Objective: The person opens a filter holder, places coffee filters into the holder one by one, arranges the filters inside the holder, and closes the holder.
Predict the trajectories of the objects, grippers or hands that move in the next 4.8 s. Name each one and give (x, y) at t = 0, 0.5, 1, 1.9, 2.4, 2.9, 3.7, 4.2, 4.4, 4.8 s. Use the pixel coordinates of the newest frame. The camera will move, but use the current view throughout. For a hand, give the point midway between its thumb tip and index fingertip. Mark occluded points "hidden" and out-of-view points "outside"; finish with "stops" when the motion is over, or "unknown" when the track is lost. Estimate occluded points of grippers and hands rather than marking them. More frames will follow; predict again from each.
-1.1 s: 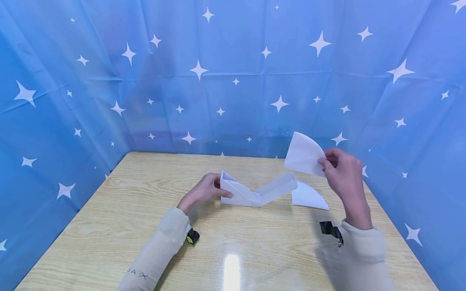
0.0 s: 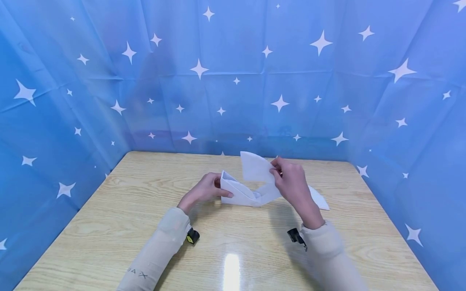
white paper coffee filter: (256, 168) (243, 176) (236, 182) (236, 186) stops
right hand: (275, 168) (263, 176) (256, 181) (255, 188) (256, 192) (263, 185) (300, 166) (315, 173) (316, 179) (320, 187)

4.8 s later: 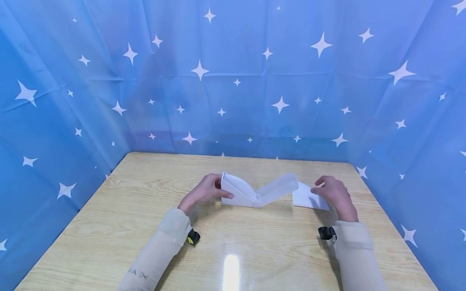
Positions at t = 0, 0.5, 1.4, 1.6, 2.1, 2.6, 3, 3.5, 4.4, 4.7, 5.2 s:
white paper coffee filter: (308, 197) (307, 197) (307, 196) (306, 196) (307, 194) (309, 190) (311, 184) (315, 173) (291, 158) (272, 162) (249, 170)
right hand: (320, 188) (323, 194) (321, 198) (322, 197) (326, 193) (329, 189) (331, 184) (336, 172) (314, 159) (294, 161) (269, 169)

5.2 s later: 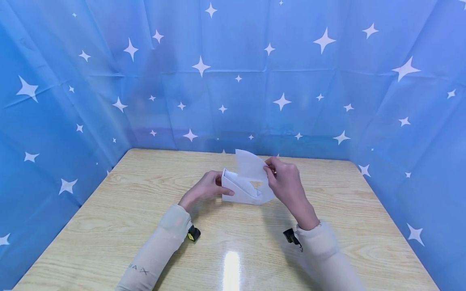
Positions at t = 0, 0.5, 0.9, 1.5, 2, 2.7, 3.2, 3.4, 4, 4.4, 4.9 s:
white paper coffee filter: (250, 167) (239, 177) (237, 179) (237, 181) stops
right hand: (270, 167) (257, 176) (255, 181) (256, 182) (256, 184) (256, 186) (258, 183) (261, 180) (289, 165) (299, 167) (295, 177)

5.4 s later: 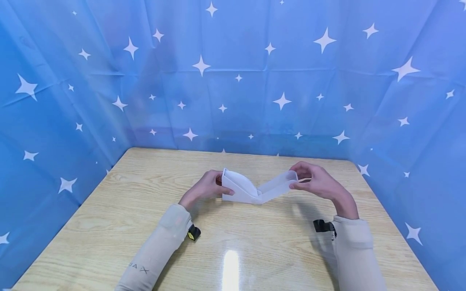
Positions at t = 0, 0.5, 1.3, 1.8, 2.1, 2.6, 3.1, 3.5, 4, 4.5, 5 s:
translucent plastic filter holder with hinged lid: (252, 192) (252, 192) (251, 191) (250, 191) (249, 191) (248, 190) (246, 190) (245, 188) (244, 188) stops
right hand: (295, 180) (293, 177) (286, 174) (284, 173) (282, 173) (276, 172) (272, 172) (267, 173) (261, 175) (257, 177) (255, 180)

